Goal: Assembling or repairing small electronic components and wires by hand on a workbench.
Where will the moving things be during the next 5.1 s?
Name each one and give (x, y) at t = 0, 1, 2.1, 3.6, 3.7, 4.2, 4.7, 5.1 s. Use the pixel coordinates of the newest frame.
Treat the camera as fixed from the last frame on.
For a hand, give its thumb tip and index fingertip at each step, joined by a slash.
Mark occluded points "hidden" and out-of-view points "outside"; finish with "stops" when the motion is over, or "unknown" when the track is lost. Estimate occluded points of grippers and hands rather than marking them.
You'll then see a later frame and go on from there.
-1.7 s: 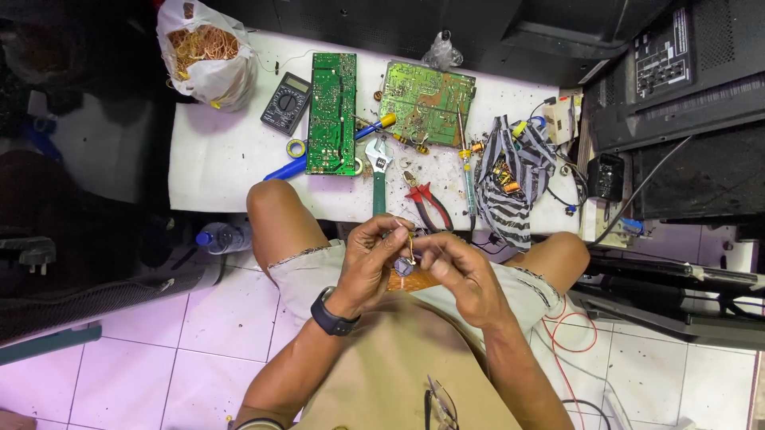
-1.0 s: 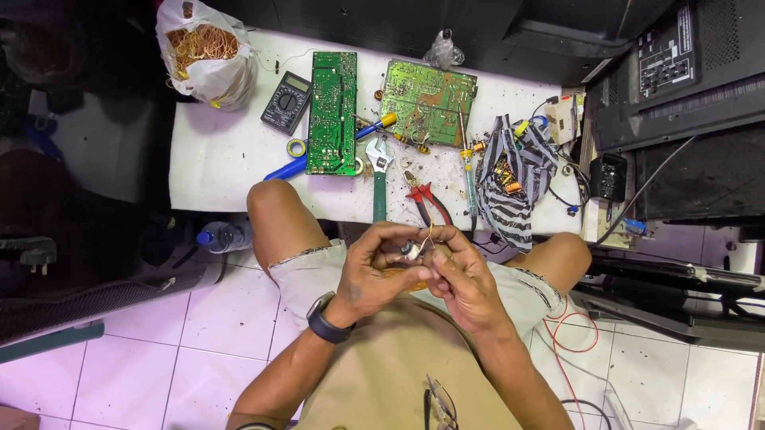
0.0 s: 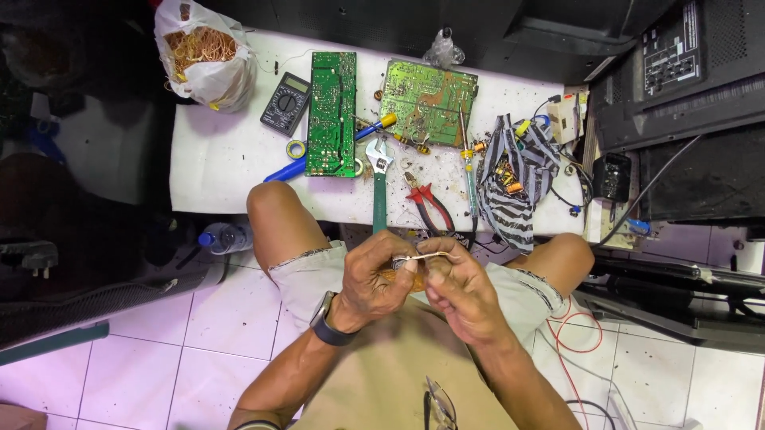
small black and white inductor coil: (400, 262) (404, 260) (409, 276) (403, 276) (405, 277) (403, 274) (396, 273) (397, 277)
left hand: (414, 256)/(416, 259) (413, 258)/(414, 262) (414, 261)/(418, 273) (415, 269)/(413, 265) (418, 272)/(415, 268) (411, 267)/(410, 266) (408, 272)/(405, 266) (409, 274)/(406, 273)
right hand: (430, 274)/(421, 250) (429, 267)/(420, 251) (446, 258)/(431, 244) (445, 265)/(432, 248) (447, 265)/(435, 246) (428, 274)/(418, 253) (454, 266)/(437, 233) (441, 264)/(429, 245)

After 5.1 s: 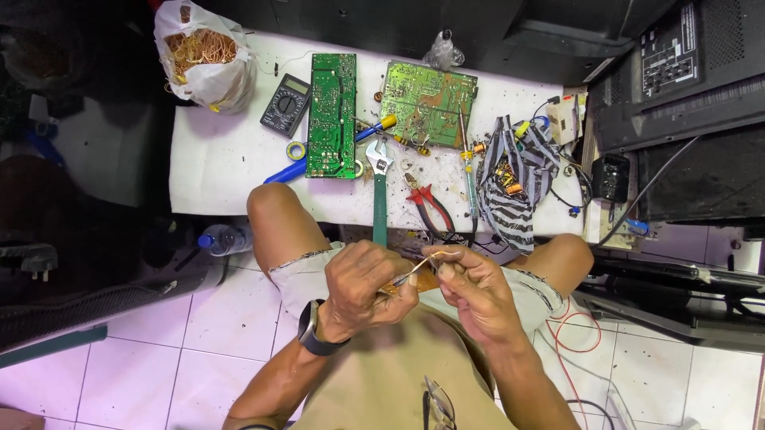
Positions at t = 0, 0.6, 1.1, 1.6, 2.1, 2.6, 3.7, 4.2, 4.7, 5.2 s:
small black and white inductor coil: (399, 279) (392, 273) (395, 275) (396, 272) (400, 261) (407, 259) (403, 282) (404, 281) (390, 273) hidden
left hand: (412, 277)/(409, 276) (408, 268)/(407, 274) (413, 266)/(409, 274) (413, 264)/(410, 270) (411, 259)/(410, 267) (401, 246)/(413, 265) (413, 265)/(415, 283) (412, 265)/(416, 279) (394, 259)/(399, 273) (398, 265)/(401, 277)
right hand: (443, 267)/(431, 248) (449, 261)/(439, 243) (437, 266)/(426, 249) (440, 266)/(428, 246) (432, 266)/(424, 251) (430, 277)/(416, 245) (449, 259)/(440, 245) (451, 254)/(442, 239) (457, 275)/(442, 228) (504, 235)/(487, 216)

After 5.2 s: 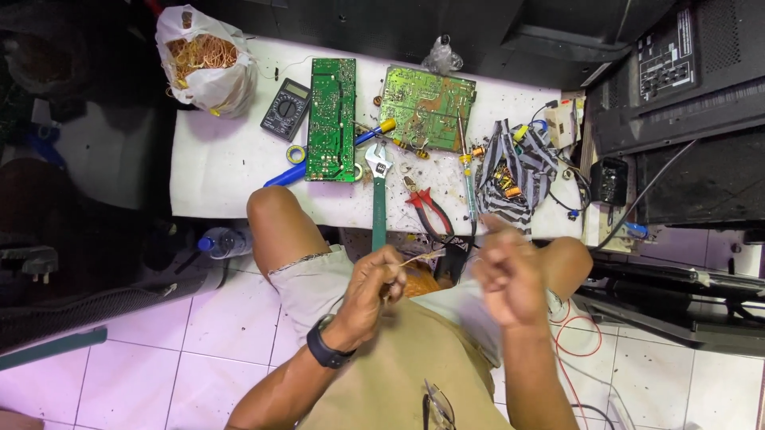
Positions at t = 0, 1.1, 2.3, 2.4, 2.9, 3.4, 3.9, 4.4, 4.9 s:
small black and white inductor coil: hidden (404, 264) (389, 231) (394, 232) (404, 236) (414, 249) (414, 250) stops
twisted copper wire strand: (421, 257) (430, 250) (418, 223) (422, 225) (430, 263) (454, 235) (447, 225) (424, 236) (430, 237)
left hand: (397, 267)/(400, 279) (418, 265)/(414, 257) (400, 237)/(388, 223) (403, 236)/(393, 222) (408, 241)/(400, 231) (414, 256)/(413, 233) (412, 254)/(410, 241) (427, 264)/(410, 236) (434, 259)/(425, 226)
right hand: (502, 237)/(485, 219) (436, 252)/(437, 258) (431, 240)/(411, 221) (409, 237)/(412, 225) (413, 254)/(413, 250) (455, 235)/(451, 233) (441, 237)/(443, 221) (424, 244)/(430, 236) (436, 246)/(439, 243)

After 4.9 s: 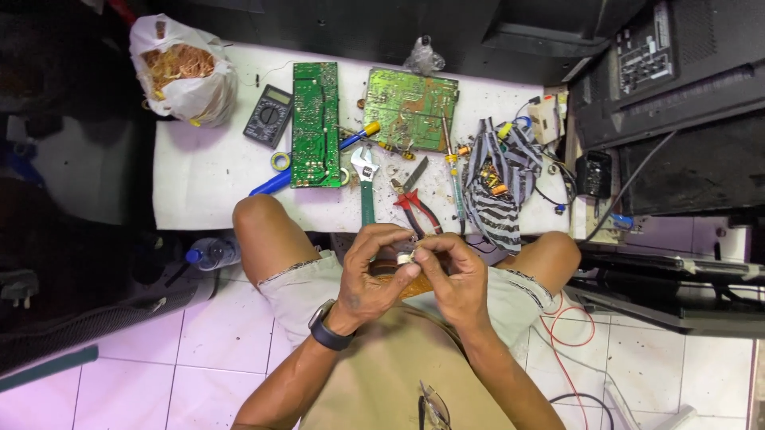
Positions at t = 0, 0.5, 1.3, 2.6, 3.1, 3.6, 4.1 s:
small black and white inductor coil: (405, 256) (439, 272) (425, 247) (439, 237) (429, 241) (420, 255) (420, 261)
twisted copper wire strand: (415, 241) (438, 243) (405, 222) (410, 237) (377, 248) (383, 261) (400, 262)
left hand: (418, 264)/(408, 231) (442, 247)/(448, 249) (408, 225)/(411, 221) (374, 206)/(380, 204) (408, 242)/(408, 214) (410, 249)/(397, 266) (410, 270)/(396, 272)
right hand: (421, 249)/(425, 246) (445, 255)/(444, 258) (432, 255)/(430, 231) (433, 252)/(433, 226) (427, 251)/(438, 230) (416, 265)/(426, 249) (420, 268)/(420, 258)

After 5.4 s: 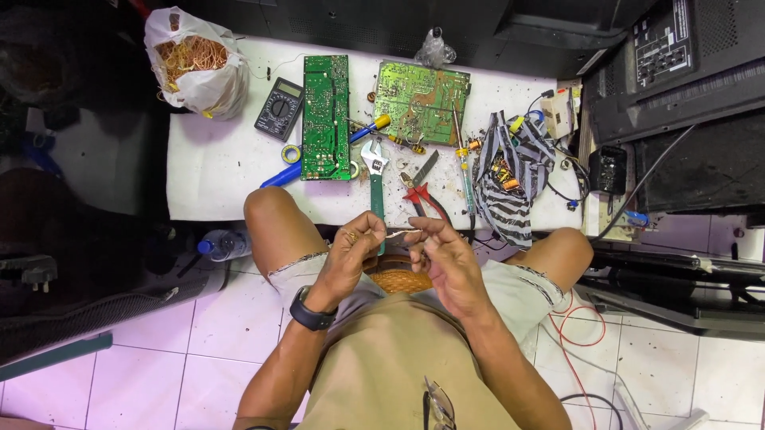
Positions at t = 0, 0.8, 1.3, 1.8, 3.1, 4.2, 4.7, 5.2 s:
small black and white inductor coil: (424, 238) (418, 244) (415, 248) (430, 245) (439, 242) (443, 251) (445, 245) (437, 249)
twisted copper wire strand: (396, 234) (390, 234) (356, 208) hidden hidden hidden hidden hidden
left hand: (382, 232)/(384, 236) (376, 251)/(395, 231) (349, 196)/(353, 194) (184, 60)/(188, 50) (434, 254)/(427, 219) (431, 255)/(430, 254) (433, 258)/(432, 257) (426, 251)/(421, 256)
right hand: (428, 243)/(415, 223) (388, 255)/(380, 244) (397, 262)/(401, 227) (433, 239)/(426, 228) (454, 247)/(442, 228) (448, 260)/(457, 232) (457, 253)/(453, 239) (439, 260)/(436, 233)

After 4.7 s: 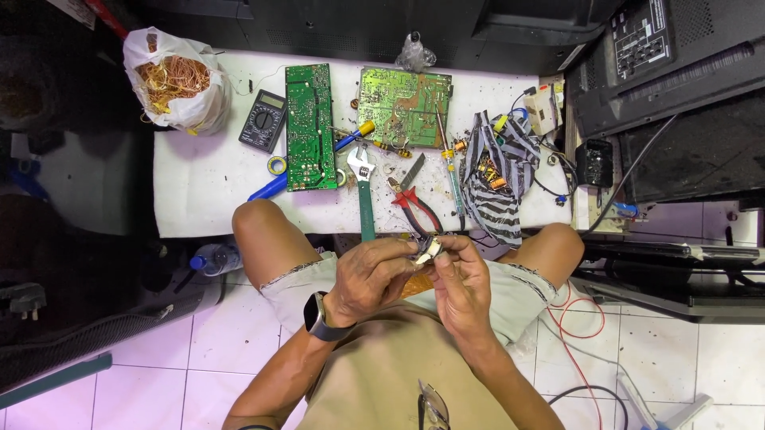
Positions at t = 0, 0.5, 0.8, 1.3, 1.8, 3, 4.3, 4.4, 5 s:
small black and white inductor coil: (429, 248) (421, 253) (422, 250) (415, 254) (445, 238) (423, 254) (417, 250) (416, 249) (373, 239)
left hand: (416, 263)/(415, 263) (409, 257)/(404, 263) (404, 262)/(399, 270) (391, 253)/(384, 261) (384, 241)/(386, 243) (411, 255)/(414, 246) (403, 247)/(404, 246) (399, 245)/(400, 242) (362, 235)/(379, 235)
right hand: (443, 256)/(439, 242) (425, 264)/(421, 237) (432, 256)/(414, 237) (421, 260)/(416, 231) (452, 244)/(440, 222) (422, 269)/(438, 233) (414, 262)/(434, 235) (408, 259)/(433, 235) (394, 234)/(400, 212)

